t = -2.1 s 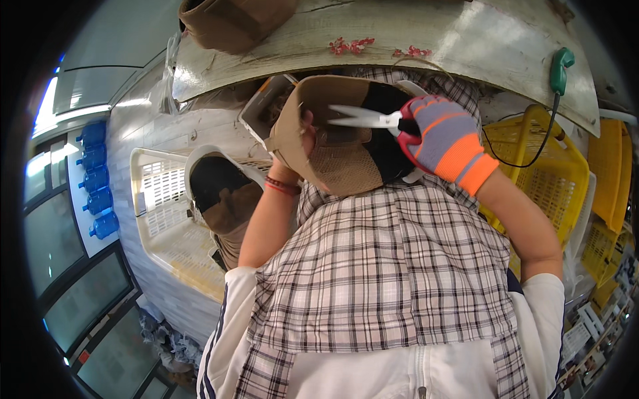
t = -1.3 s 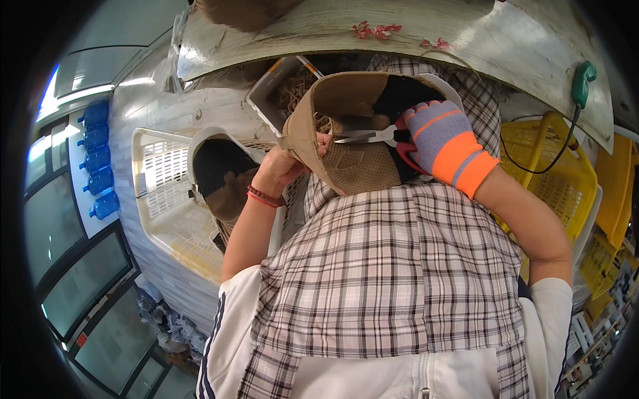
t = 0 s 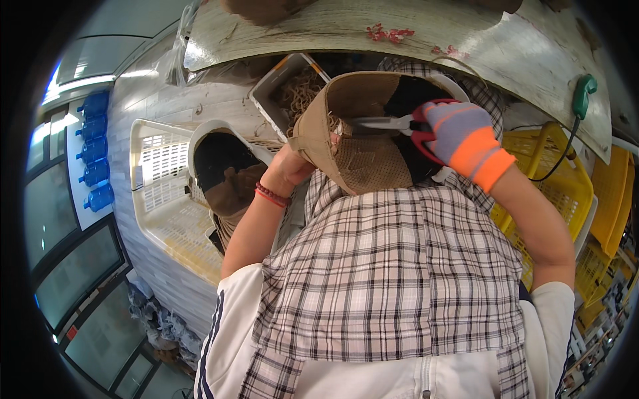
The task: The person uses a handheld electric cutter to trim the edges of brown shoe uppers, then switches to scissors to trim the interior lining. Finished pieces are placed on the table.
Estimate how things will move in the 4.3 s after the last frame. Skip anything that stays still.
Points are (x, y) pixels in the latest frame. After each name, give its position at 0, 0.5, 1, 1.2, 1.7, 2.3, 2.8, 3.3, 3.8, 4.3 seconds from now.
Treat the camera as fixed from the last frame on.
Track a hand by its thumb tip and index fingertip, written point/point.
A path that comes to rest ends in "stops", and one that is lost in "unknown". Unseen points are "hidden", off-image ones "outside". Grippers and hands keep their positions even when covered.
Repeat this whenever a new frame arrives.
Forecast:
red-handled scissors: (404, 124) (416, 153) (415, 157) (422, 144) (416, 157) (411, 139) (400, 142) (419, 133) (405, 114) (399, 125)
left hand: (328, 146)/(335, 136) (329, 150)/(334, 139) (331, 151)/(332, 138) (330, 152)/(332, 139) (331, 152)/(333, 139) (331, 149)/(337, 134) (330, 149)/(334, 138) (322, 125)/(328, 106) (332, 115)/(326, 96) (330, 113)/(325, 96)
right hand: (429, 139)/(432, 120) (436, 170)/(439, 144) (438, 170)/(444, 153) (438, 167)/(444, 143) (437, 179)/(441, 153) (414, 171)/(438, 135) (399, 176)/(428, 140) (426, 155)/(448, 149) (408, 126)/(431, 144) (390, 144)/(426, 136)

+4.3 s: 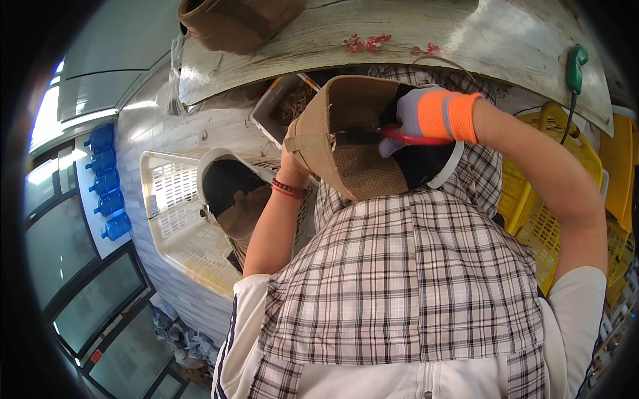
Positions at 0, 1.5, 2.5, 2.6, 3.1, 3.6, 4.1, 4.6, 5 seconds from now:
red-handled scissors: (389, 133) (462, 157) (469, 146) (470, 144) (487, 125) (430, 125) (408, 119) (408, 121) (408, 129)
brown shoe upper: (361, 137) (246, 3) (241, 13) stops
brown shoe upper: hidden outside outside outside (375, 147) (368, 138) stops
left hand: (326, 128)/(319, 112) outside outside outside (289, 118)/(311, 122) (314, 132)/(325, 120) (329, 121)/(332, 104) (328, 117)/(330, 99) (331, 117)/(331, 97)
right hand: (382, 154)/(419, 139) (451, 163)/(447, 150) (457, 152)/(451, 145) (461, 152)/(451, 145) (479, 143)/(487, 124) (448, 136)/(450, 115) (435, 129)/(429, 108) (431, 131)/(429, 109) (424, 136)/(429, 122)

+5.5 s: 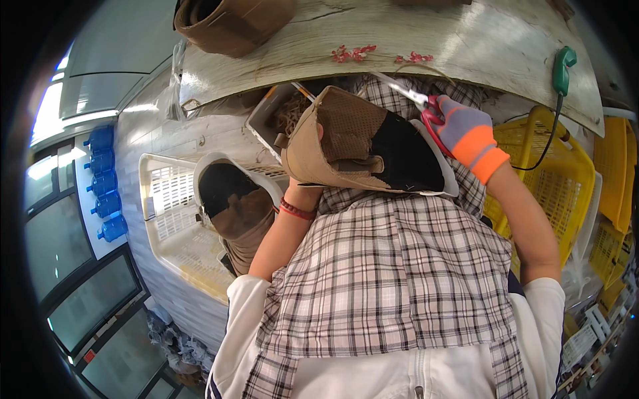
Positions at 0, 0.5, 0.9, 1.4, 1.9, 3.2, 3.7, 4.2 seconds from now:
red-handled scissors: (421, 102) (417, 141) (422, 138) (417, 152) (397, 161) (375, 150) (398, 147) (402, 155)
brown shoe upper: (357, 143) (356, 143) (357, 144) (355, 143) (353, 153) (351, 154) (357, 157) (361, 160)
left hand: (313, 126)/(321, 108) (315, 124)/(322, 107) (311, 126)/(321, 109) (312, 153)/(315, 146) (317, 171)/(315, 162) (317, 172)/(322, 162) (315, 168)/(324, 161) (313, 166)/(322, 157)
right hand: (423, 120)/(435, 112) (432, 150)/(434, 131) (436, 145)/(440, 127) (430, 165)/(433, 147) (418, 170)/(414, 150) (402, 152)/(399, 134) (405, 177)/(423, 138) (410, 186)/(429, 148)

